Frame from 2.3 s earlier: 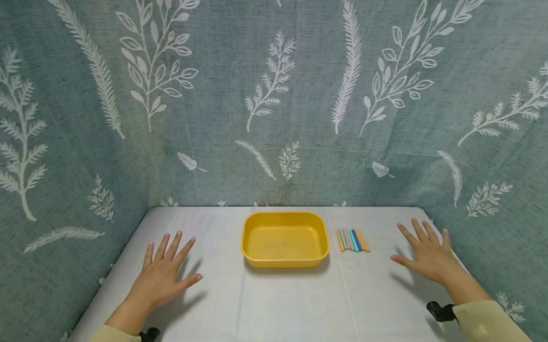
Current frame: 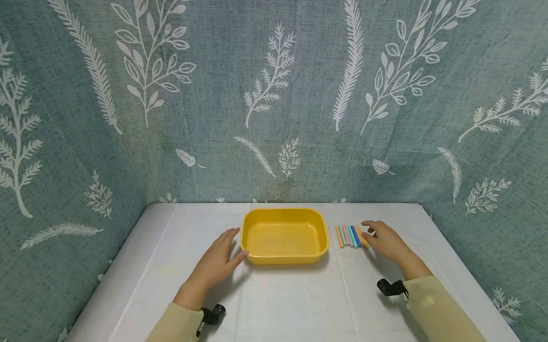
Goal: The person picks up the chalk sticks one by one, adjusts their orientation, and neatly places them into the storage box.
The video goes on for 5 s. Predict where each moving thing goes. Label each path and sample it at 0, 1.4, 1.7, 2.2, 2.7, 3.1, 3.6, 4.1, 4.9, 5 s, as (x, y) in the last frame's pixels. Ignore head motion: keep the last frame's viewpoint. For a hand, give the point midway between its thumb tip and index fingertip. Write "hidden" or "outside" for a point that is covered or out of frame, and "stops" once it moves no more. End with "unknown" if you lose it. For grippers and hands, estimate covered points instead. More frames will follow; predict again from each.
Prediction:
orange chalk stick: (362, 237) (362, 238) (362, 237) (364, 238) (363, 238) (359, 230) (342, 221) (315, 214) (281, 222) (278, 223)
right hand: (353, 228) (351, 230) (351, 231) (354, 231) (352, 229) (347, 222) (330, 213) (304, 207) (271, 215) (269, 217)

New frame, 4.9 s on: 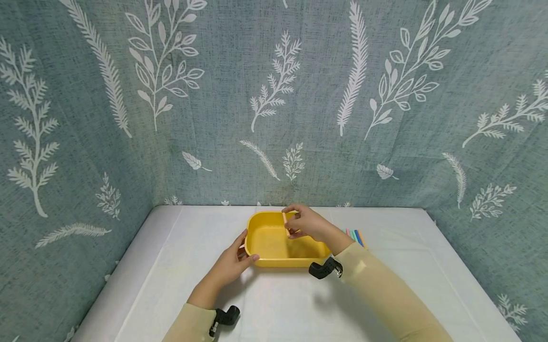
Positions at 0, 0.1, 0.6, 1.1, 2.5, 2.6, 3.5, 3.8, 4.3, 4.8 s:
orange chalk stick: (285, 224) (283, 225) (274, 236) (271, 244) stops
right hand: (276, 218) (273, 219) (265, 231) (262, 238) (267, 233) (269, 232) (301, 216) (318, 214) (342, 223) (353, 230)

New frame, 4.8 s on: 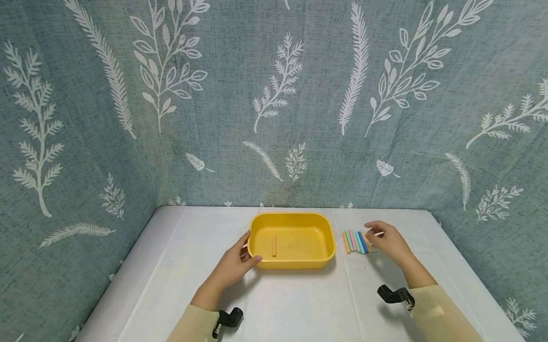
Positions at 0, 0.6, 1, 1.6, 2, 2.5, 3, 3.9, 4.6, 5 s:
orange chalk stick: (366, 242) (366, 242) (366, 241) (366, 241) (368, 243) (370, 240) (371, 234) (340, 217) (309, 216) (294, 221)
right hand: (356, 230) (355, 233) (354, 234) (356, 236) (357, 235) (361, 232) (360, 225) (330, 208) (299, 208) (285, 215)

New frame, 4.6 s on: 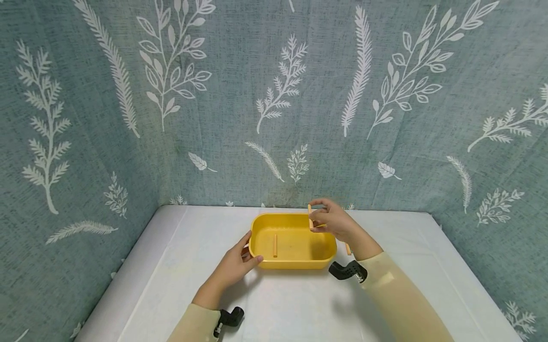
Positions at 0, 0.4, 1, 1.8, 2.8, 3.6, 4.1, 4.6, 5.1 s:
orange chalk stick: (311, 217) (295, 222) (284, 234) (280, 243) stops
right hand: (301, 209) (286, 215) (275, 228) (271, 237) (271, 237) (278, 226) (298, 219) (322, 218) (347, 218)

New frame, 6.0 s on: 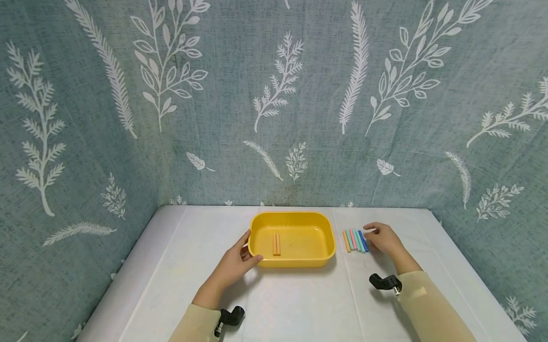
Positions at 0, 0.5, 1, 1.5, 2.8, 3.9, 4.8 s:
blue chalk stick: (363, 241) (363, 241) (364, 242) (366, 244) (340, 219) (286, 232) (282, 242)
right hand: (356, 231) (353, 232) (353, 234) (354, 233) (330, 208) (276, 225) (273, 235)

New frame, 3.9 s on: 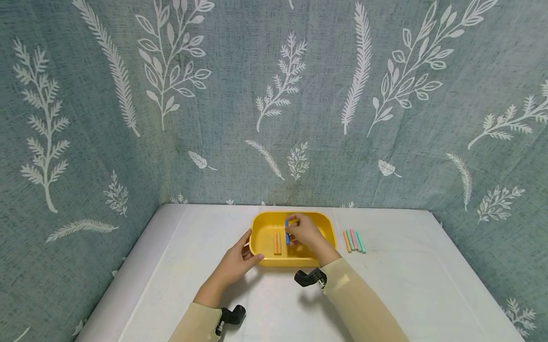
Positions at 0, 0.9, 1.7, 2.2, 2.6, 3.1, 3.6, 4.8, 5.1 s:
blue chalk stick: (288, 232) (283, 241) stops
right hand: (278, 224) (274, 234) (276, 232) (286, 227) (301, 219) (328, 215) (347, 220) (351, 233) (351, 234)

